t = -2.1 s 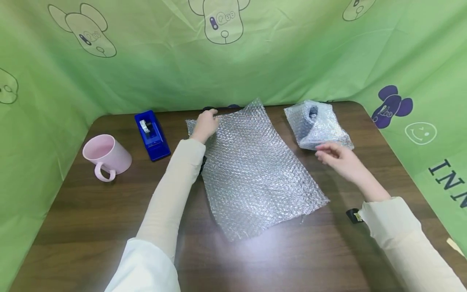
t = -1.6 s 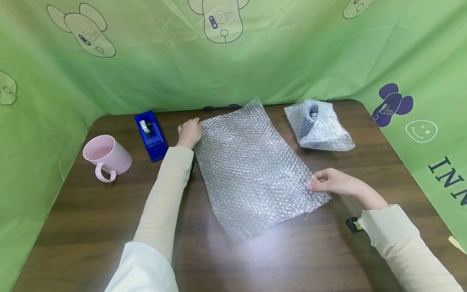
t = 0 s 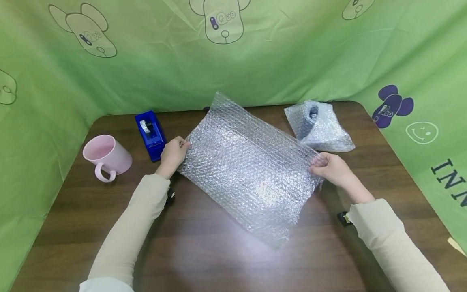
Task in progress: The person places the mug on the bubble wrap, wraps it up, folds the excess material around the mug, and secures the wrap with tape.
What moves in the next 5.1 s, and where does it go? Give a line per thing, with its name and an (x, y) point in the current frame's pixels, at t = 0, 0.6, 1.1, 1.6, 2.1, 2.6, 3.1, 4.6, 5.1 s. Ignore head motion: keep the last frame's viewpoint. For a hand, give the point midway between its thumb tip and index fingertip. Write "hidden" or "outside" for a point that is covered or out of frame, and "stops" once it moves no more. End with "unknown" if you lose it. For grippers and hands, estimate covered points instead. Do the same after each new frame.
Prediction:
bubble wrap sheet: (248, 169) (240, 167) (239, 168) (239, 169) (239, 169) (239, 167) (235, 159) stops
left hand: (191, 143) (179, 158) (179, 165) (178, 167) (177, 167) (177, 168) (178, 170) (94, 150) (87, 159)
right hand: (316, 168) (311, 155) (305, 149) (312, 145) (306, 180) (303, 175) (302, 153) (297, 148) (297, 149)

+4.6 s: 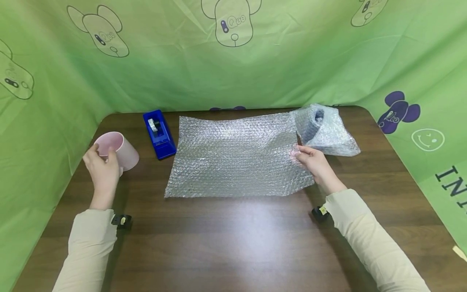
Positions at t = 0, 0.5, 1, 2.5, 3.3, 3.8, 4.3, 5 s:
pink mug: (118, 152) (116, 152) (117, 153) (130, 137) (203, 129) (231, 135) (234, 140) (234, 141)
left hand: (104, 146) (96, 155) (113, 161) (120, 147) (195, 138) (225, 142) (228, 147) (229, 149)

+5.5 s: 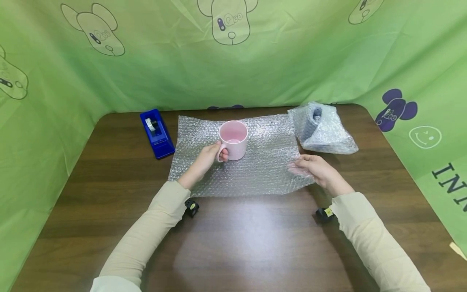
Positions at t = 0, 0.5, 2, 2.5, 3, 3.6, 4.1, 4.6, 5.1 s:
bubble wrap sheet: (239, 161) (238, 161) (221, 156) stops
left hand: (228, 148) (200, 142) (178, 161) (178, 160) (180, 157) (180, 155) (181, 148) (186, 138) (190, 126)
right hand: (297, 163) (299, 157) (260, 123) (247, 136) (245, 140) stops

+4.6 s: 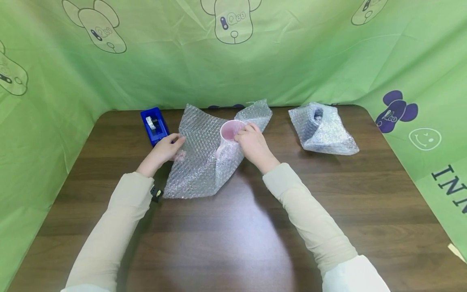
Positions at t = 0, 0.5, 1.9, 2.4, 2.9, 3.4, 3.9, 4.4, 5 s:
bubble wrap sheet: (220, 156) (221, 156) (226, 157) (226, 157) (226, 158) (228, 156) (229, 156) stops
left hand: (187, 137) (191, 125) (237, 127) (234, 123) (231, 128) stops
right hand: (244, 139) (243, 139) (243, 139) (244, 139) (243, 139) (244, 141) (247, 133) (270, 125) (266, 121)

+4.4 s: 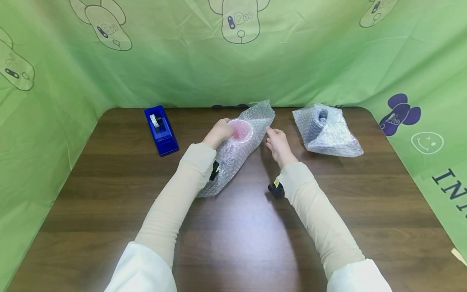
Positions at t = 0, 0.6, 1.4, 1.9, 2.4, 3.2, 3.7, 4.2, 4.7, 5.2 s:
left hand: (236, 126) (234, 126) (235, 125) (235, 125) (235, 125) (236, 124) (233, 123) (229, 121) (199, 146) (188, 184)
right hand: (274, 126) (271, 121) (262, 122) (260, 117) (253, 117) (248, 119) stops

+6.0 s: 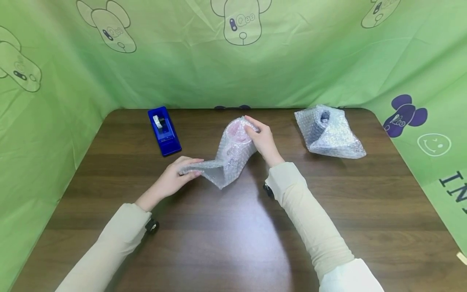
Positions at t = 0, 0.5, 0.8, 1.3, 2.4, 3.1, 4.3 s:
bubble wrap sheet: (231, 157) (234, 151) (235, 148) (236, 148) (235, 148) (233, 149) hidden
left hand: (205, 167) (213, 143) (226, 134) (237, 130) (236, 128) (237, 129) (154, 123)

